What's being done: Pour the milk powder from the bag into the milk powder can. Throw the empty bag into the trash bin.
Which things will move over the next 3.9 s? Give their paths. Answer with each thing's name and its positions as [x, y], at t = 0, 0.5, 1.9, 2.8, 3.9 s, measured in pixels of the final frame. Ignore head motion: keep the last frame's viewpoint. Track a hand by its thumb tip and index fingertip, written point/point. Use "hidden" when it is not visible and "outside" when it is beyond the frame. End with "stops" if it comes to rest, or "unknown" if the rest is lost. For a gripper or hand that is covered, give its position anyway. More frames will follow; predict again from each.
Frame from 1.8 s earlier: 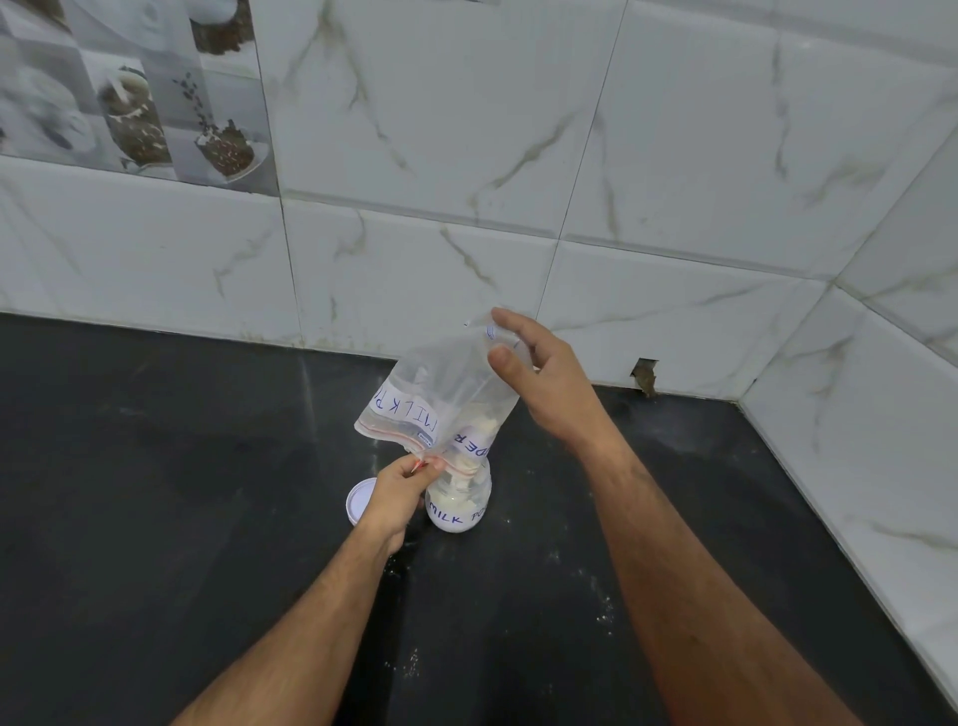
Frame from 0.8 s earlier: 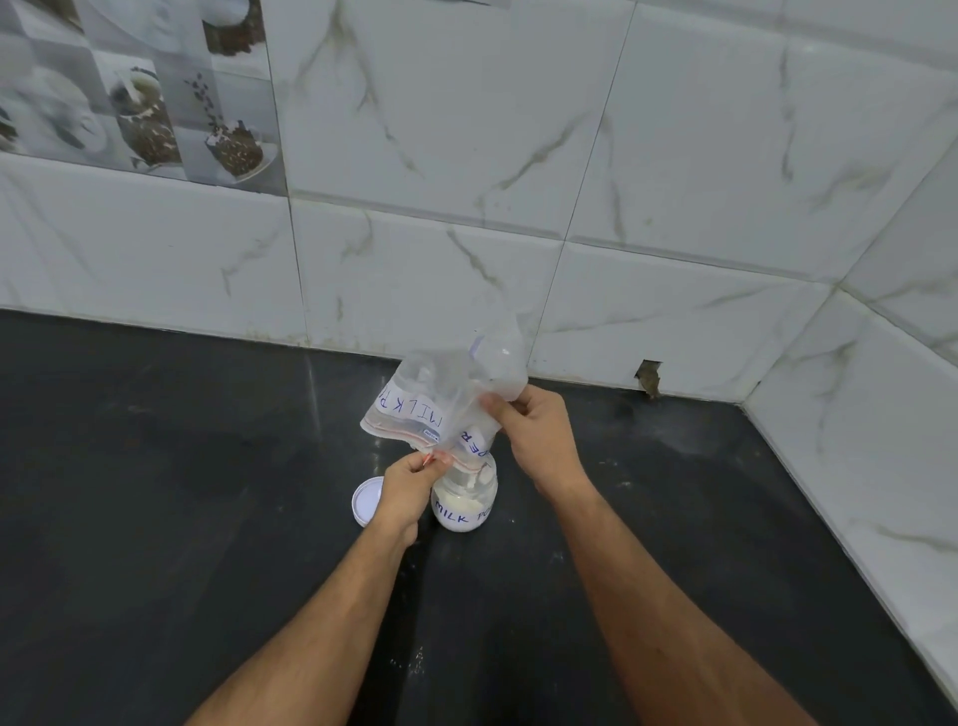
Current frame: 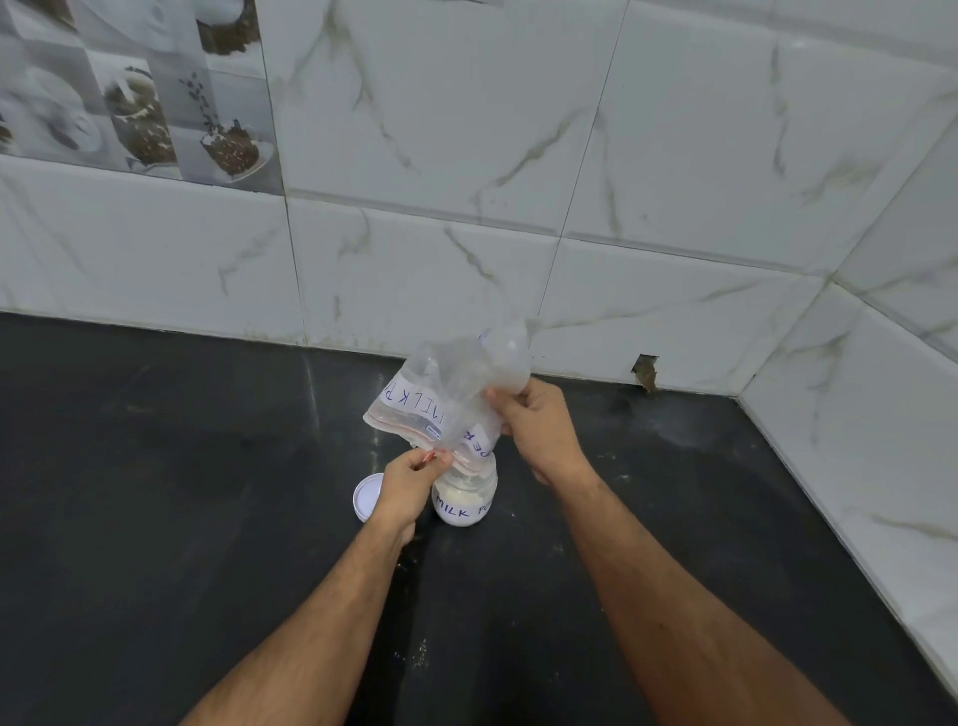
clear zip bag labeled milk powder: [449, 395] [467, 388] [647, 405] [659, 421] [667, 383]
left hand: [451, 456]/[454, 455] [453, 452]/[457, 448] [582, 330]/[587, 342] [594, 323]/[593, 342] [605, 352]/[611, 350]
right hand: [485, 400]/[474, 392] [500, 398]/[490, 388] [671, 423]/[643, 449] [739, 366]/[730, 367] [749, 322]/[736, 321]

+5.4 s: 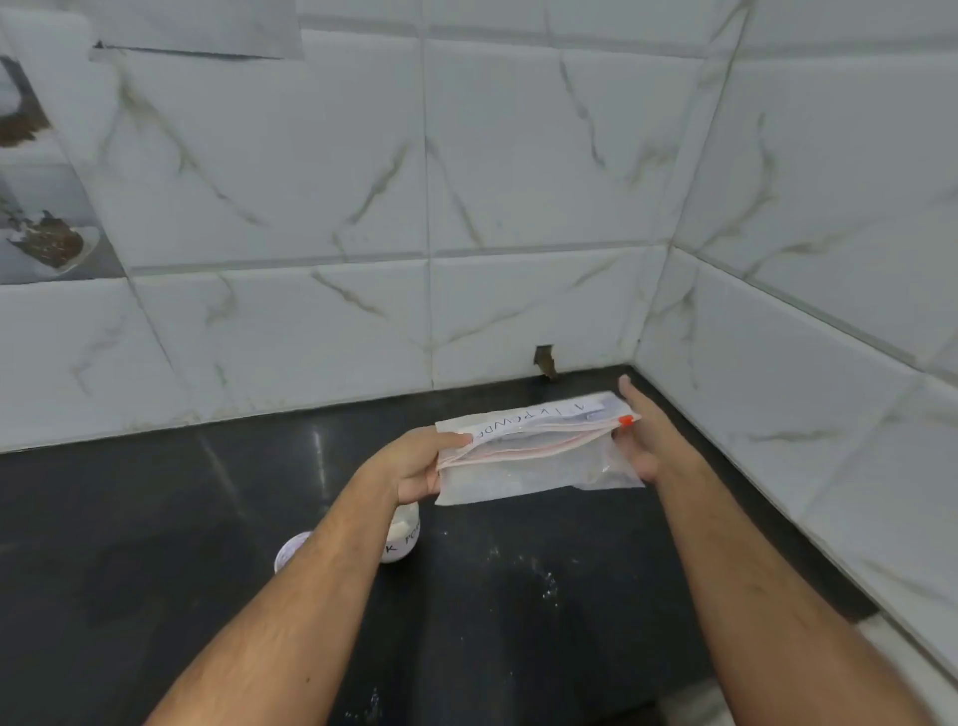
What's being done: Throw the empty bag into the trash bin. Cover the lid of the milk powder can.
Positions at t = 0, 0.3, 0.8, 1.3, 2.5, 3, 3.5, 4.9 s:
clear zip bag labeled milk powder: [536, 448] [545, 469] [697, 469] outside outside outside outside hidden
left hand: [470, 453]/[482, 447] [486, 461]/[493, 448] [589, 467]/[634, 505] outside outside outside outside [354, 527]/[352, 484]
right hand: [607, 381]/[567, 418] [602, 445]/[589, 450] [769, 516]/[757, 486] outside outside outside outside [424, 543]/[438, 494]

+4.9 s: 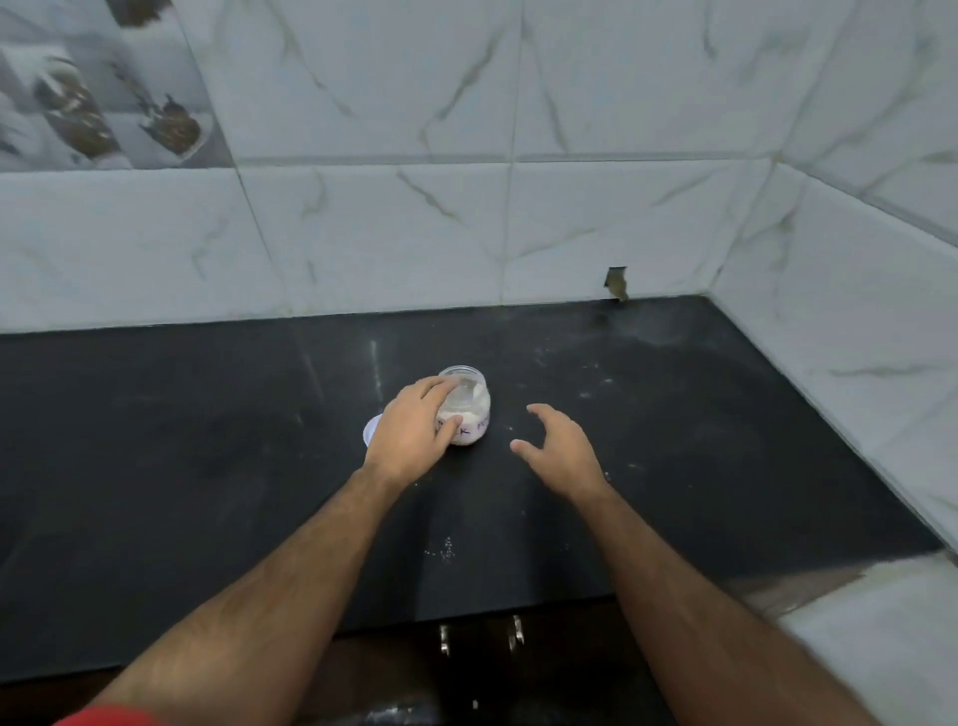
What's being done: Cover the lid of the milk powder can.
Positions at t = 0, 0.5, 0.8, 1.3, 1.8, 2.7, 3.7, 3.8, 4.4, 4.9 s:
clear jar labeled milk powder: [464, 406] [464, 406] [466, 397] [495, 386] [509, 393] [544, 367] [575, 347] [574, 347] [579, 348] [569, 355]
round white jar lid: [376, 431] [376, 431] [376, 431] [376, 431] [409, 405] [528, 323] [560, 307] [559, 308] [564, 311] [556, 314]
left hand: [455, 418]/[457, 382] [451, 430]/[431, 389] [473, 417]/[453, 381] [430, 389]/[405, 377] [430, 416]/[401, 390] [544, 320]/[517, 305] [532, 317]/[527, 303] [533, 307]/[535, 302] [543, 310]/[520, 301] [587, 303]/[549, 302]
right hand: [513, 446]/[529, 409] [479, 442]/[488, 398] [477, 430]/[477, 391] [483, 419]/[500, 372] [497, 431]/[516, 380] [530, 394]/[546, 349] [562, 360]/[575, 333] [558, 365]/[577, 329] [566, 365]/[582, 330] [549, 373]/[571, 330]

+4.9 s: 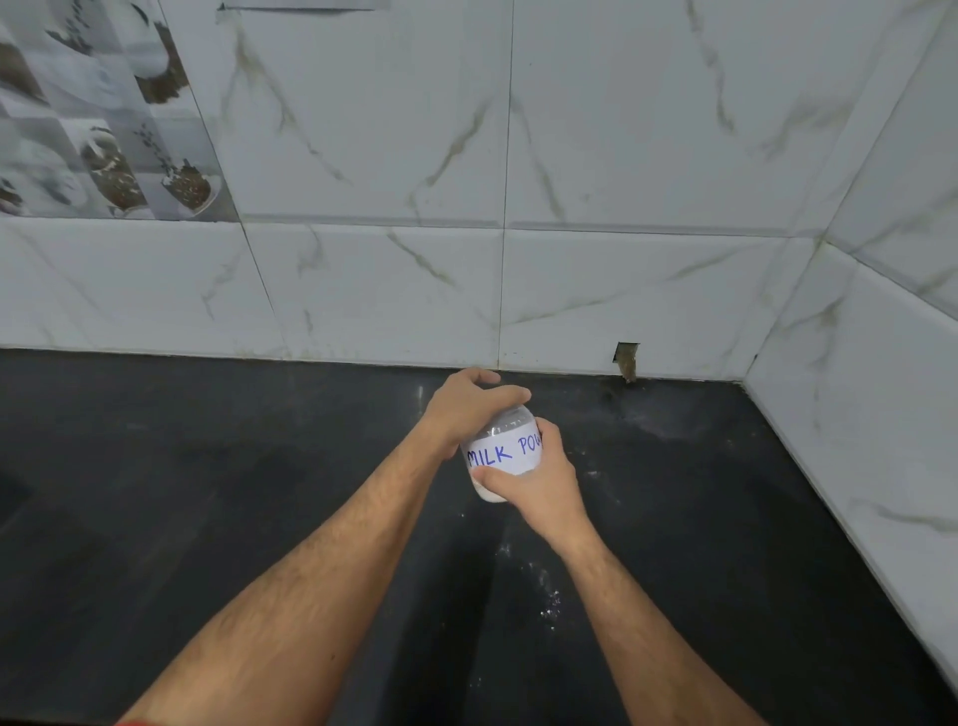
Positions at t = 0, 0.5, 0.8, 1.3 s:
round white jar lid: [495, 401] [496, 403] [497, 408] [512, 417]
left hand: [529, 394]/[501, 384] [530, 395]/[507, 374] [462, 391]/[486, 416] [496, 429]/[496, 422]
right hand: [473, 470]/[520, 419] [465, 479]/[507, 423] [476, 482]/[524, 435] [511, 479]/[528, 440]

